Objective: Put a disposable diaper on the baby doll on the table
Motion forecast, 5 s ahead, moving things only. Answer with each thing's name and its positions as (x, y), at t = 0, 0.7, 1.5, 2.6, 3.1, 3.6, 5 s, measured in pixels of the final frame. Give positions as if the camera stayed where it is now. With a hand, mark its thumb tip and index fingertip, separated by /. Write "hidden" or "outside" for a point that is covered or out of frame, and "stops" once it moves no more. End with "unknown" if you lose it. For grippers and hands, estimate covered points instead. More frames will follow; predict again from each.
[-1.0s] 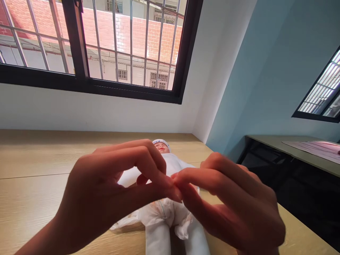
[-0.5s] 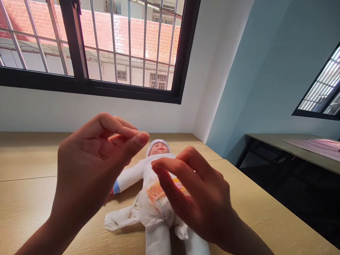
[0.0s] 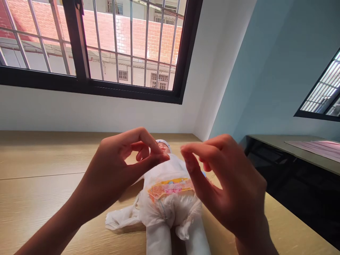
white disposable diaper with colorful print: (169, 201) (169, 201) (169, 201) (169, 201) (169, 201) (169, 201) (159, 184)
left hand: (167, 154)/(155, 161) (165, 155)/(155, 159) (158, 150)/(157, 157) (171, 152)/(162, 157) (160, 139)/(154, 142) (150, 167)/(147, 169) (188, 235)/(192, 203)
right hand: (193, 156)/(184, 157) (189, 162)/(182, 162) (192, 169)/(187, 170) (180, 166)/(173, 168) (169, 156)/(162, 157) (178, 162)/(178, 166) unknown

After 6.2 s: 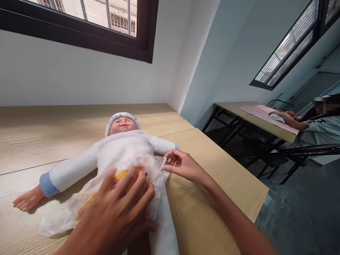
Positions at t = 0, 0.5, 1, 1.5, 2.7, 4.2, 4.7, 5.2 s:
white disposable diaper with colorful print: (127, 191) (127, 190) (124, 187) (123, 186) (118, 195) (116, 197) (126, 190) (125, 191)
left hand: (156, 222)/(151, 190) (158, 220)/(152, 189) (160, 221)/(152, 190) (160, 217)/(152, 189) (154, 192)/(156, 185) (163, 207)/(157, 182) (163, 213)/(159, 184) (162, 211)/(159, 185)
right hand: (162, 170)/(164, 163) (160, 168)/(162, 167) (157, 170)/(159, 168) (158, 166)/(158, 164) (141, 140)/(140, 131) (142, 143)/(135, 141) (156, 176)/(156, 166) (154, 166)/(159, 170)

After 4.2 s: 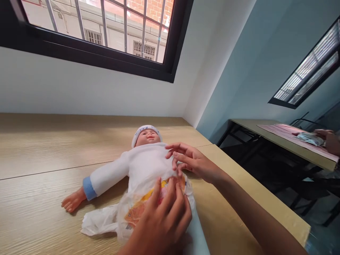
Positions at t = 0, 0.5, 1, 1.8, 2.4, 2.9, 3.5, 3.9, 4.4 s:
white disposable diaper with colorful print: (149, 207) (152, 202) (152, 203) (153, 199) (162, 194) (160, 193) (160, 194) (162, 188) (160, 189)
left hand: (193, 226)/(185, 198) (194, 233)/(187, 201) (192, 231)/(186, 201) (194, 226)/(193, 192) (197, 215)/(205, 186) (198, 233)/(192, 192) (199, 232)/(192, 191) (182, 228)/(189, 193) (190, 227)/(187, 187)
right hand: (174, 156)/(166, 154) (179, 191)/(177, 181) (176, 180)/(181, 186) (182, 167)/(184, 171) (198, 167)/(203, 163) (195, 176)/(201, 171) (194, 176)/(198, 171) (192, 178)/(196, 173) (196, 169)/(196, 169)

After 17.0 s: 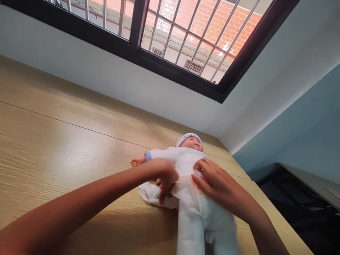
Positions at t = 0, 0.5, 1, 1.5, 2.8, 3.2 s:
white disposable diaper with colorful print: (194, 195) (189, 197) (204, 196) (201, 198) (205, 201) (204, 201)
right hand: (194, 174)/(194, 178) (184, 174)/(183, 178) (166, 195)/(163, 199) (196, 173)/(198, 178) (186, 154)/(185, 155) (189, 150)/(187, 151)

